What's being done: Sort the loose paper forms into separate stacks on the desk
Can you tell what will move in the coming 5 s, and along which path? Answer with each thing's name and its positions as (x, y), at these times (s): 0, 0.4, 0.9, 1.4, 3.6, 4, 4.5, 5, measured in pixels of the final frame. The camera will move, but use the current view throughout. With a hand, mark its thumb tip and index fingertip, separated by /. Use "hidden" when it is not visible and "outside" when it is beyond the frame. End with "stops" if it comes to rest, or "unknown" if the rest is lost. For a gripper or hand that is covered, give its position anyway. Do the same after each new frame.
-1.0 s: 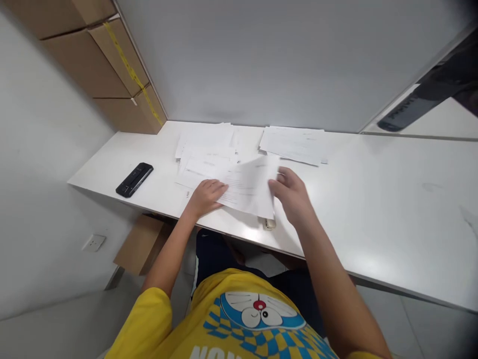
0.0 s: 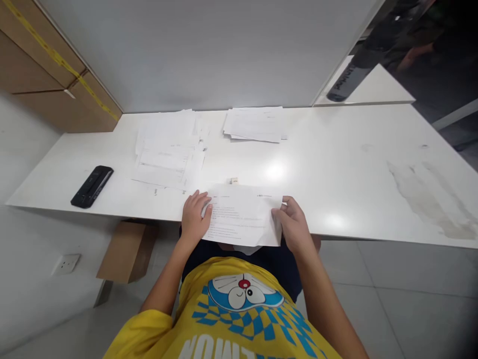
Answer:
printed text paper set: (242, 215) (245, 218) (251, 205) (260, 200) (253, 133) (250, 134) (252, 131) (252, 131)
white paper form set: (163, 166) (163, 166) (163, 166) (163, 166) (163, 166) (171, 176) (178, 174) (165, 163)
left hand: (209, 204)/(211, 199) (214, 202)/(203, 186) (211, 198)/(201, 181) (224, 210)/(218, 194) (236, 210)/(231, 191) (165, 178)/(147, 166) (161, 180)/(147, 170) (155, 176)/(139, 166)
right hand: (271, 209)/(273, 203) (278, 210)/(283, 198) (288, 207)/(288, 202) (284, 215)/(284, 211) (273, 141)/(283, 128) (256, 152)/(264, 138) (205, 168)/(212, 160) (200, 159)/(195, 162)

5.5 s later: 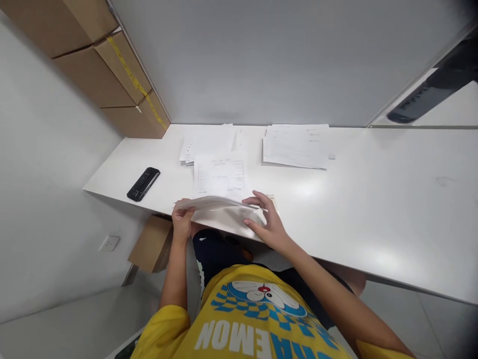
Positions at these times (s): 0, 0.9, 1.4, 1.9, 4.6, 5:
white paper form set: (220, 206) (274, 259) (319, 262) (321, 256) (298, 148) (298, 148)
left hand: (194, 207)/(190, 204) (231, 239)/(225, 219) (284, 236)/(290, 218) (282, 232)/(287, 216) (197, 175)/(197, 179) (194, 176)/(193, 179)
right hand: (242, 222)/(248, 195) (303, 259)/(297, 252) (336, 258)/(330, 245) (340, 256)/(339, 248) (341, 199)/(344, 193) (342, 195)/(342, 193)

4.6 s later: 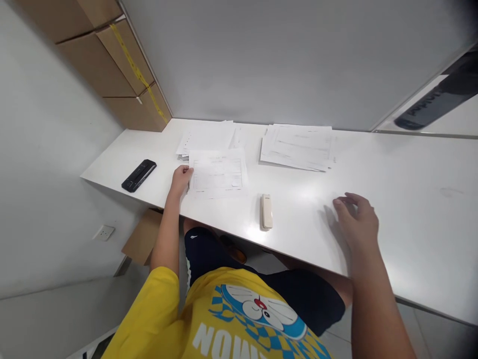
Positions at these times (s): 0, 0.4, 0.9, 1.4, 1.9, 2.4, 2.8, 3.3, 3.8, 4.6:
paper form set with boxed table: (217, 172) (215, 168) (214, 196) (219, 200) (223, 209) (218, 233) (222, 229) (235, 235) (239, 262) (323, 259)
cream stapler: (266, 211) (266, 211) (266, 211) (266, 211) (266, 211) (266, 211) (266, 211) (266, 211) (266, 211) (268, 201)
left hand: (191, 169)/(192, 172) (186, 169)/(186, 172) (179, 178)/(185, 185) (183, 192)/(187, 196) (188, 194)/(187, 198) (177, 216)/(185, 211) (177, 216)/(186, 209) (204, 221)/(205, 215) (209, 247)/(212, 244) (278, 234)/(287, 219)
right hand: (335, 202)/(340, 196) (337, 197)/(337, 196) (233, 185)/(241, 168) (254, 203)/(261, 181) (259, 214)/(255, 210) (254, 242)/(251, 243) (263, 230)/(273, 226) (266, 244)/(278, 247) (269, 279)/(260, 269) (347, 251)/(341, 256)

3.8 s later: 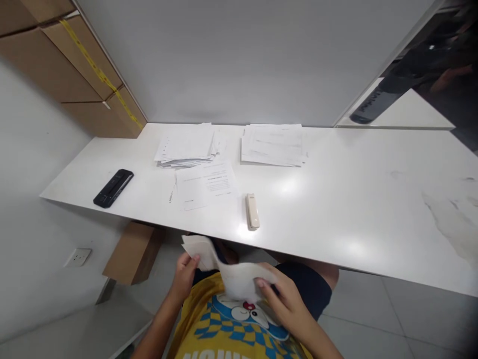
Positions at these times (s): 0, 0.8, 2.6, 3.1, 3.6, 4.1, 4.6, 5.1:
paper form set with boxed table: (230, 271) (309, 255) (276, 144) stops
printed paper set with bold heading: (206, 185) (206, 185) (215, 193) (192, 222) (222, 239) (219, 235) (232, 231) (236, 236)
left hand: (199, 259)/(202, 254) (265, 234)/(273, 218) (210, 222)/(205, 201) (203, 262)/(209, 248) (198, 268)/(202, 244) (196, 245)/(198, 241) (197, 233)/(201, 237) (199, 239)/(203, 244)
right hand: (262, 284)/(252, 275) (327, 242)/(324, 247) (315, 165)/(318, 162) (220, 267)/(215, 256) (237, 251)/(229, 239) (243, 244)/(238, 237) (259, 239)/(258, 234) (259, 241)/(263, 241)

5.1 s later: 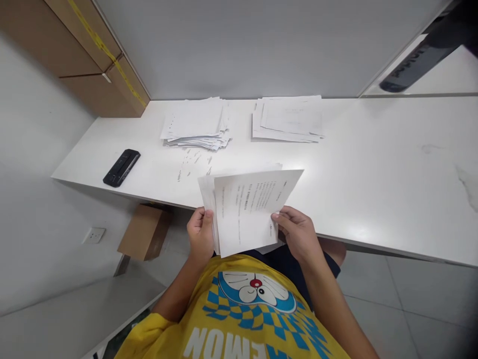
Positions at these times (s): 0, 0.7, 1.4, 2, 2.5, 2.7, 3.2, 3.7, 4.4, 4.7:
printed paper set with bold heading: (246, 210) (245, 222) (271, 264) (298, 219) (302, 203) (303, 205) (275, 232) (294, 235) (296, 235) (290, 231)
left hand: (210, 210)/(213, 217) (203, 209)/(209, 208) (247, 261)/(227, 223) (260, 213)/(254, 197) (260, 221)/(247, 217) (258, 226)/(249, 218) (226, 202)/(226, 198) (273, 199)/(276, 184) (268, 185)/(270, 172) (251, 177)/(259, 167)
right hand: (271, 214)/(274, 215) (265, 216)/(267, 219) (314, 255)/(302, 250) (317, 215)/(344, 204) (320, 214)/(326, 209) (310, 212)/(315, 205) (306, 244)/(304, 241) (324, 249)/(323, 246) (329, 248)/(327, 242) (323, 246)/(323, 238)

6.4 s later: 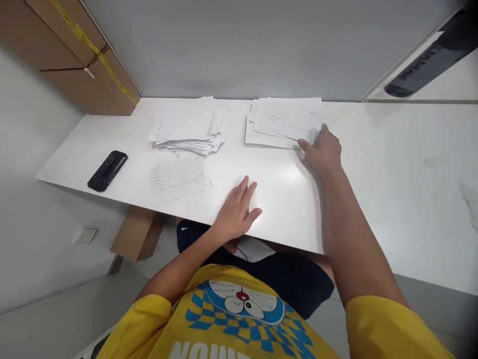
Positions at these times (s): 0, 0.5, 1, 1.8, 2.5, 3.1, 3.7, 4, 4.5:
paper form set with lined table: (179, 177) (179, 177) (179, 177) (184, 200) (196, 210) (197, 208) (196, 219) (211, 210) (229, 230)
left hand: (263, 210)/(258, 183) (261, 209)/(258, 184) (242, 202)/(245, 182) (174, 220)/(185, 215) (160, 238)/(167, 210) (175, 226)/(183, 220) (171, 237)/(180, 226) (174, 221)/(172, 208) (189, 216)/(187, 199)

